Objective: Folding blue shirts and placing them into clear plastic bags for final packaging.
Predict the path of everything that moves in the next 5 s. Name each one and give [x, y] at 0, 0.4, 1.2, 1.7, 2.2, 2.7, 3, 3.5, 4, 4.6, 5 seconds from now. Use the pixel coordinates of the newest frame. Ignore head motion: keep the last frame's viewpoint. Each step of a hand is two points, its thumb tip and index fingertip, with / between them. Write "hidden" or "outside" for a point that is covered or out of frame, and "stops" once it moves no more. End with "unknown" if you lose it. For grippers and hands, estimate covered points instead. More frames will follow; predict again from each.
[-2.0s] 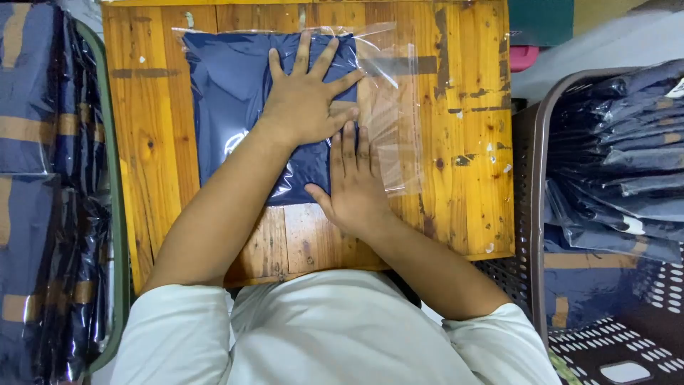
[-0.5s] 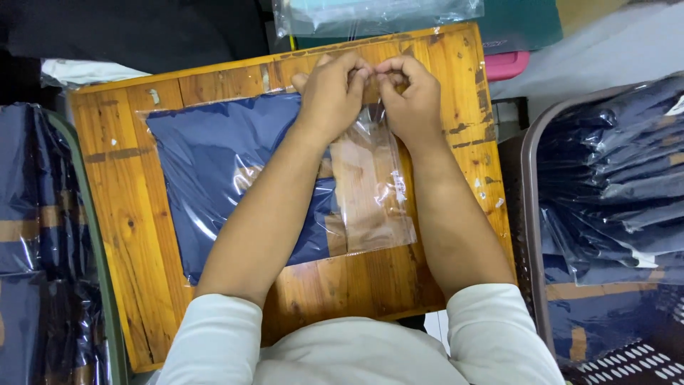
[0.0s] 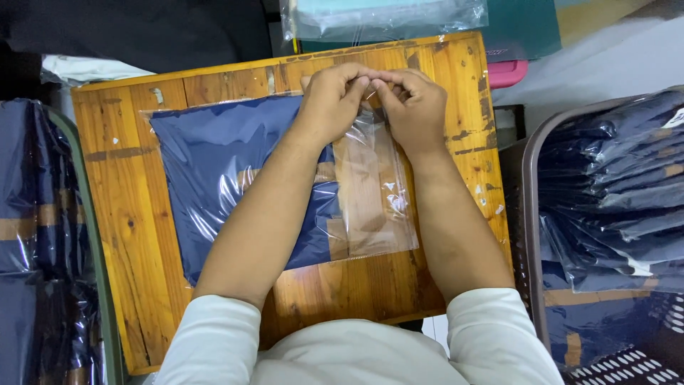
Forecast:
navy shirt in clear self-seal bag: [248, 184] [247, 183] [251, 180] [262, 186] [267, 187] [271, 176] [274, 169] [295, 215] [305, 225] [300, 228] [299, 227]
thin clear adhesive backing strip: [395, 163] [399, 162] [559, 74] hidden hidden hidden hidden hidden hidden hidden [401, 137]
left hand: [365, 77]/[383, 78] [372, 79]/[380, 78] [374, 89]/[382, 71] [360, 72]/[375, 54] [323, 173]/[336, 131] [346, 162]/[323, 110] [232, 94]/[222, 88] [220, 201]/[205, 169] [196, 165]/[182, 162] [201, 143]/[200, 142] [194, 153]/[191, 146]
right hand: [377, 83]/[374, 74] [385, 77]/[382, 79] [611, 38]/[601, 45] [486, 99]/[500, 50] [427, 95]/[446, 83] [400, 114]/[419, 102] [386, 156]/[395, 129] [403, 131]/[406, 126] [444, 91]/[464, 45] [373, 114]/[367, 115] [380, 118]/[372, 107]

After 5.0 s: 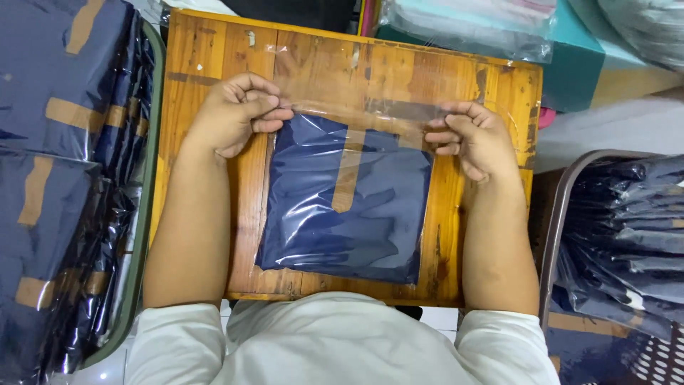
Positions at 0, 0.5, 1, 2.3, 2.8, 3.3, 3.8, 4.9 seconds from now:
navy shirt in clear self-seal bag: [346, 196] [347, 197] [349, 200] [346, 209] stops
left hand: [278, 101]/[277, 93] [276, 109]/[274, 107] [273, 133]/[282, 122] [273, 170]/[276, 157] [281, 186]/[282, 166] [322, 157]/[332, 115] [340, 180]/[332, 124] [351, 192]/[355, 156]
right hand: [446, 117]/[440, 107] [446, 140]/[445, 135] [445, 163]/[444, 155] [428, 193]/[431, 180] [424, 191]/[423, 178] [420, 175]/[418, 148] [367, 192]/[384, 144] [358, 191]/[363, 156]

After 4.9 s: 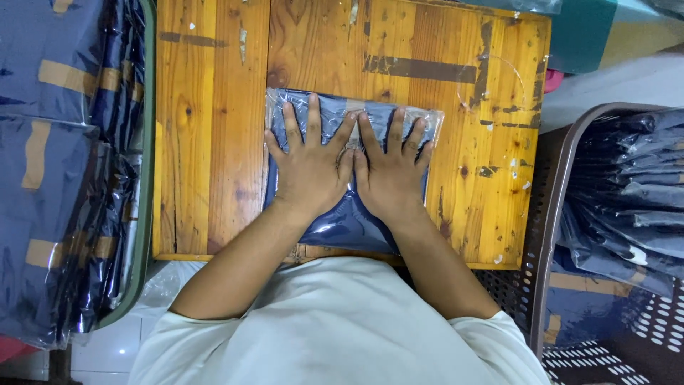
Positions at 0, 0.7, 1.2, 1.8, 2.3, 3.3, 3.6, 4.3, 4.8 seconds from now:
navy shirt in clear self-seal bag: [348, 171] [347, 172] [349, 177] [330, 189] [304, 188] [300, 176] [283, 184] outside outside
left hand: [351, 152]/[354, 115] [349, 152]/[352, 117] [318, 131]/[306, 98] [284, 126]/[290, 104] [196, 292]/[206, 307] [234, 194]/[221, 189] [214, 206]/[204, 192] outside outside
right hand: [358, 152]/[363, 116] [357, 153]/[362, 118] [360, 155]/[374, 120] [356, 148]/[368, 147] [339, 170]/[337, 175] [367, 160]/[376, 158] [341, 160]/[348, 137] outside outside

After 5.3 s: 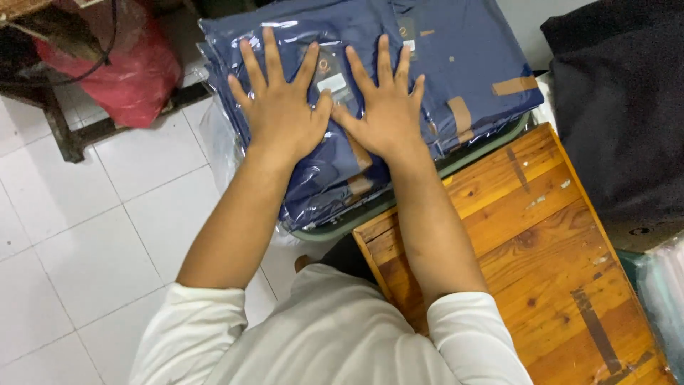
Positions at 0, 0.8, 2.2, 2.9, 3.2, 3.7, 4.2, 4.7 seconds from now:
left hand: [326, 93]/[314, 43] [322, 103]/[312, 59] [484, 355]/[510, 335] outside outside outside outside outside
right hand: [327, 104]/[349, 48] [327, 113]/[339, 64] [512, 368]/[512, 352] outside outside outside outside outside

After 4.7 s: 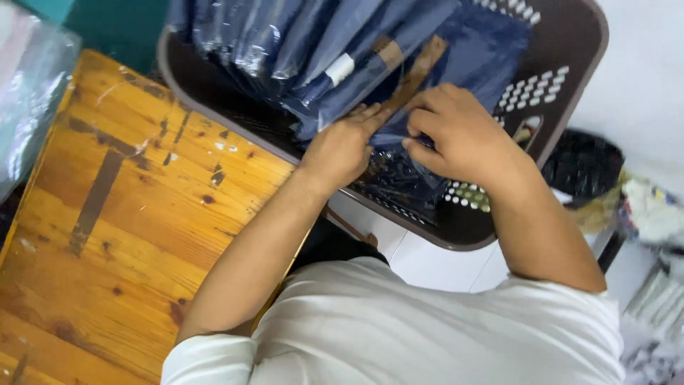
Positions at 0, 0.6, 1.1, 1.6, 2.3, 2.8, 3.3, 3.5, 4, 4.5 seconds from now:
folded navy shirt with tan trim: [433, 96] [290, 274] [146, 271] [106, 297] [91, 315] [100, 308] [100, 304] [108, 301] [95, 305] [106, 291]
clear plastic bag: [433, 96] [290, 274] [146, 271] [106, 297] [91, 315] [100, 308] [100, 304] [108, 301] [96, 303] [108, 287]
left hand: [366, 146]/[389, 110] [248, 293]/[264, 218] [50, 351]/[78, 325] [43, 363]/[69, 328] [94, 359]/[95, 351] [87, 372]/[82, 362] [92, 366]/[86, 360] [92, 368]/[86, 362] [71, 368]/[69, 366] [77, 355]/[69, 358]
right hand: [407, 141]/[418, 136] [385, 257]/[349, 184] [261, 278]/[192, 255] [175, 327]/[139, 303] [131, 262]/[121, 247] [139, 231]/[128, 208] [109, 190]/[112, 211] [129, 181]/[128, 200] [151, 188]/[154, 190] [134, 179]/[144, 183]

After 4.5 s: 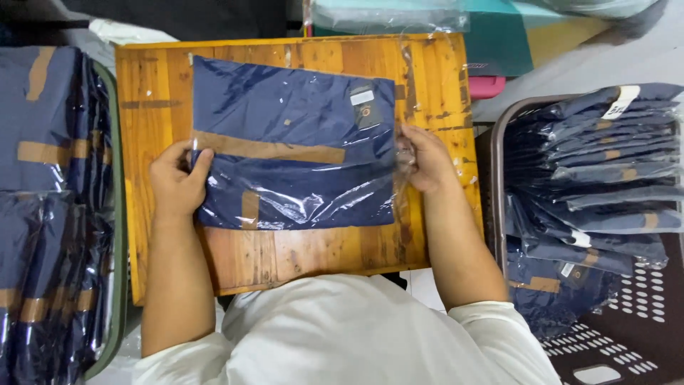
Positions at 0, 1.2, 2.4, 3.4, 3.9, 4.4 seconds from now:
folded navy shirt with tan trim: [295, 148] [300, 154] [293, 148] [315, 152] [371, 150] [325, 147]
clear plastic bag: [299, 148] [304, 154] [300, 153] [304, 155] [303, 159] [234, 169]
left hand: [208, 150]/[202, 144] [215, 151]/[189, 147] [270, 153]/[246, 121] [257, 161]/[233, 128] [242, 159]/[228, 149] [150, 160]/[145, 177]
right hand: [405, 124]/[402, 132] [396, 115]/[400, 116] [369, 145]/[392, 136] [388, 137]/[392, 133] [444, 123]/[457, 118] [307, 213]/[331, 113]

